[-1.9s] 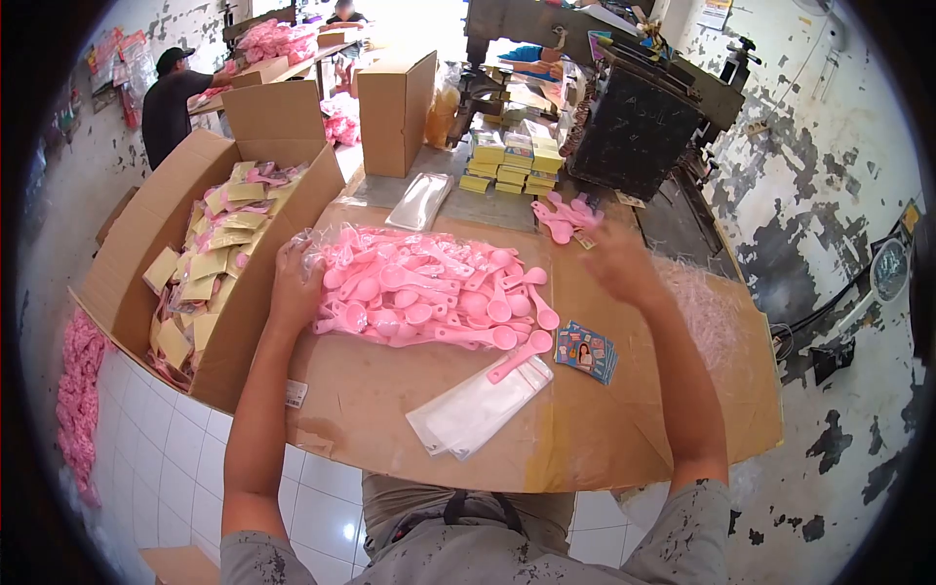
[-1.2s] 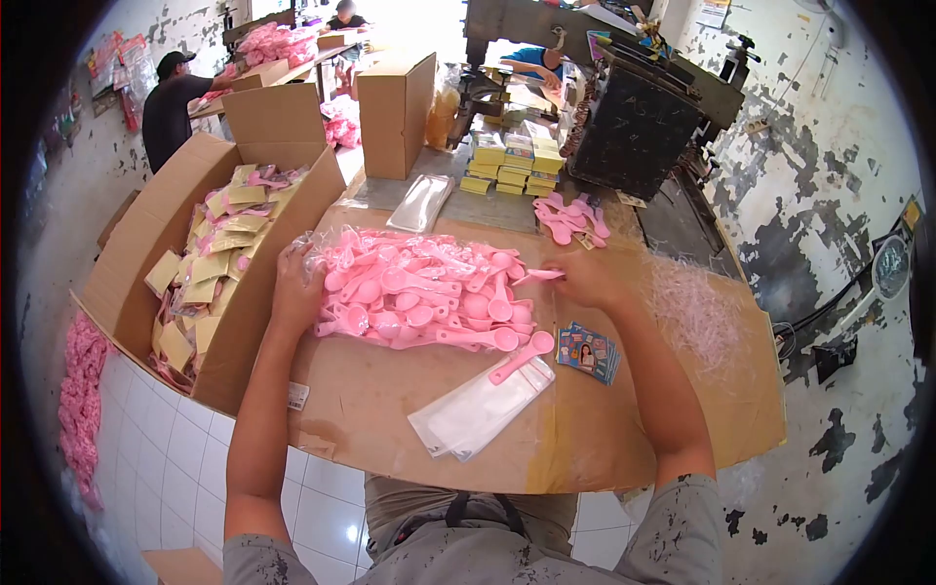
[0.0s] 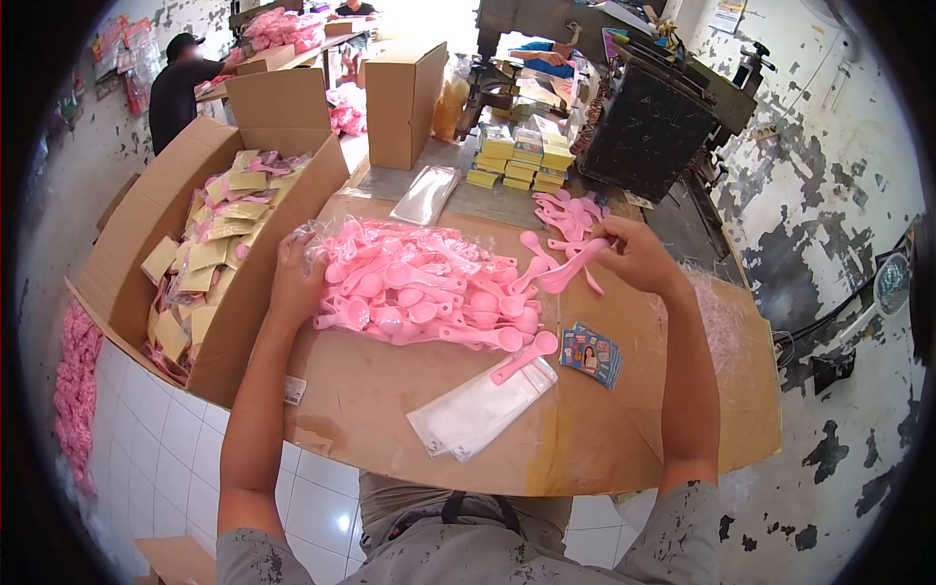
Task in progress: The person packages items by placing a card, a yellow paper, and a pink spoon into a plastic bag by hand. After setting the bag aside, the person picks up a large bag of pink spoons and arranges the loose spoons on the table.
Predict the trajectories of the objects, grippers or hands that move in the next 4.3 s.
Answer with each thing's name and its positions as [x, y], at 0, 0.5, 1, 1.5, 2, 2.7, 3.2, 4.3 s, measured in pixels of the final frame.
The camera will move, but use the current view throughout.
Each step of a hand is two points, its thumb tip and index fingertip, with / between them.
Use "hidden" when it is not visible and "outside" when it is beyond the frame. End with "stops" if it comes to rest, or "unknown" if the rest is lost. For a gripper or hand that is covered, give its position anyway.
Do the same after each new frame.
pink plastic spoon: [525, 357] [525, 357] [525, 357] [525, 357] [525, 357] [580, 248] hidden hidden
pink plastic spoon: [572, 266] [574, 247] hidden hidden hidden hidden hidden hidden
right hand: [598, 254]/[596, 247] [577, 283]/[583, 268] [558, 259]/[570, 250] [545, 242]/[546, 215] [541, 285]/[532, 268] [605, 266]/[603, 251] [544, 337]/[522, 308] [550, 264]/[538, 235]

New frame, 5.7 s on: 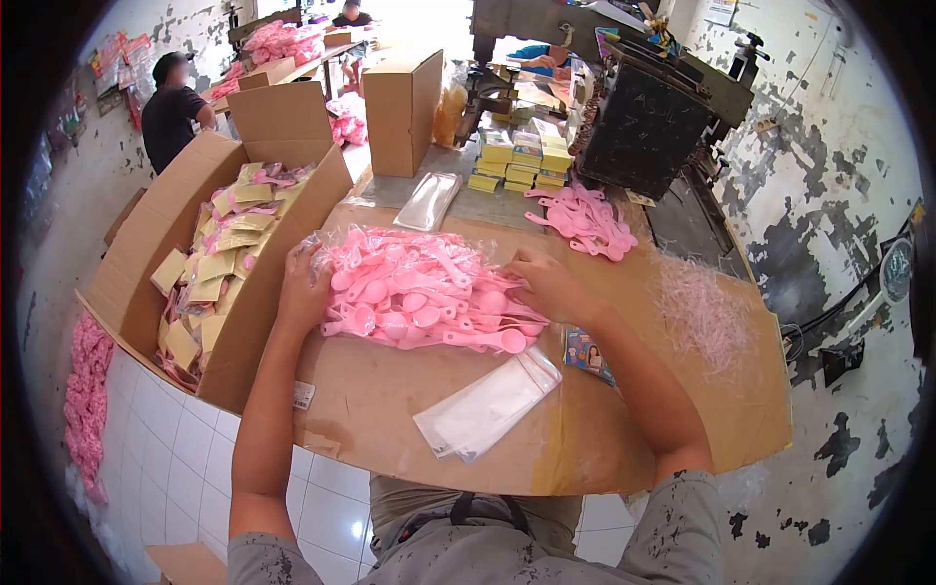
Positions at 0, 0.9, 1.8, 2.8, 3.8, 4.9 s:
pink plastic spoon: hidden [508, 283] [526, 271] hidden hidden hidden
small bunch of pink spoons: hidden hidden hidden hidden [501, 293] [546, 301]
right hand: [519, 294]/[505, 275] [599, 225]/[602, 211] [533, 282]/[533, 266] [524, 296]/[523, 284] [506, 304]/[503, 280] [568, 297]/[562, 286]

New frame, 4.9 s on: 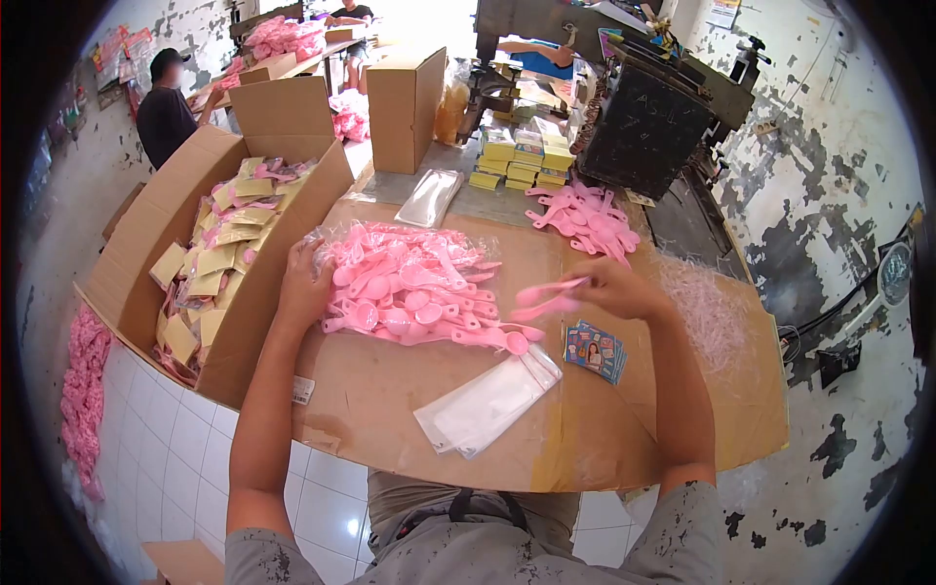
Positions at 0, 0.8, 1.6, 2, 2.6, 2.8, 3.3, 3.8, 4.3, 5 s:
small bunch of pink spoons: [507, 338] [555, 284] hidden hidden hidden hidden hidden hidden hidden hidden
pink plastic spoon: hidden hidden [490, 297] [525, 294] hidden hidden hidden hidden hidden hidden
pink plastic spoon: hidden hidden hidden hidden [490, 310] [488, 309] [516, 291] hidden hidden hidden
pink plastic spoon: hidden hidden hidden hidden [490, 332] [490, 332] [490, 332] [507, 330] [518, 313] hidden
right hand: [569, 294]/[563, 284] [583, 290]/[578, 275] [498, 316]/[484, 286] [542, 302]/[532, 285] [530, 305]/[523, 288] [497, 321]/[488, 299] [537, 303]/[527, 291] [514, 344]/[503, 319] [542, 326]/[533, 312] [519, 299]/[512, 263]

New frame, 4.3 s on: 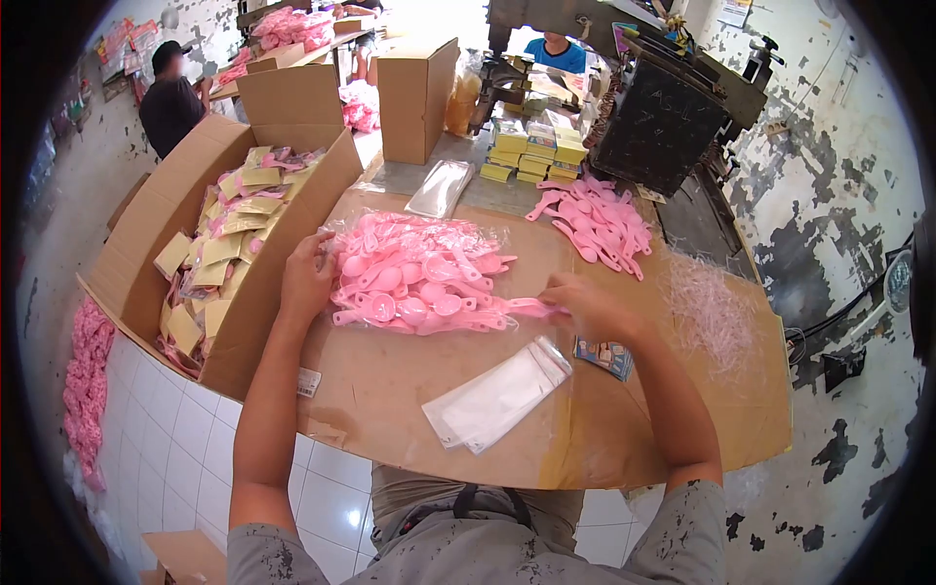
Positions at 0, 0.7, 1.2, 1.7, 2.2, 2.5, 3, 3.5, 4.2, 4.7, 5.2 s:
small bunch of pink spoons: hidden [505, 274] [538, 270] hidden hidden hidden hidden hidden hidden hidden hidden
small bunch of pink spoons: hidden hidden hidden [495, 269] [503, 260] [534, 258] [614, 196] hidden hidden hidden hidden
small bunch of pink spoons: hidden hidden hidden hidden hidden hidden [523, 309] [523, 309] [523, 309] [545, 285] hidden
left hand: [334, 251]/[331, 235] [306, 232]/[308, 225] [318, 246]/[315, 233] [323, 248]/[319, 234] [326, 250]/[321, 234] stops
right hand: [553, 321]/[544, 307] [531, 292]/[525, 256] [573, 265]/[569, 255] [525, 273]/[521, 244] [524, 269]/[509, 249] [563, 271]/[544, 249] [606, 233]/[608, 207] [516, 289]/[515, 272] [564, 258]/[574, 226] [557, 287]/[561, 278] [509, 318]/[506, 305]

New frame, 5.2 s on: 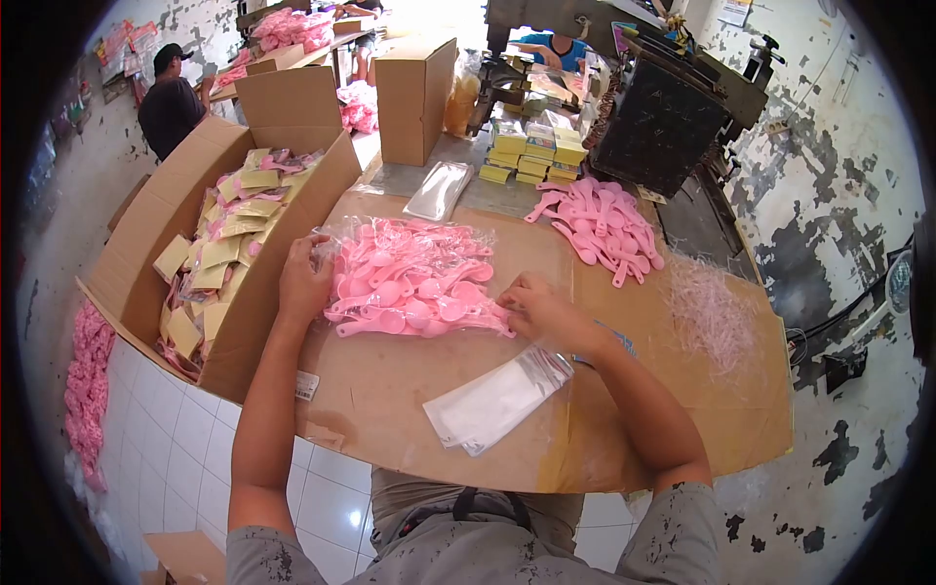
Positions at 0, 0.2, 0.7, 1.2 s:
pink plastic spoon: [487, 306] [496, 311] [578, 241] [562, 253]
right hand: [507, 322]/[504, 308] [509, 324]/[508, 314] [600, 248]/[601, 229] [509, 334]/[501, 317]

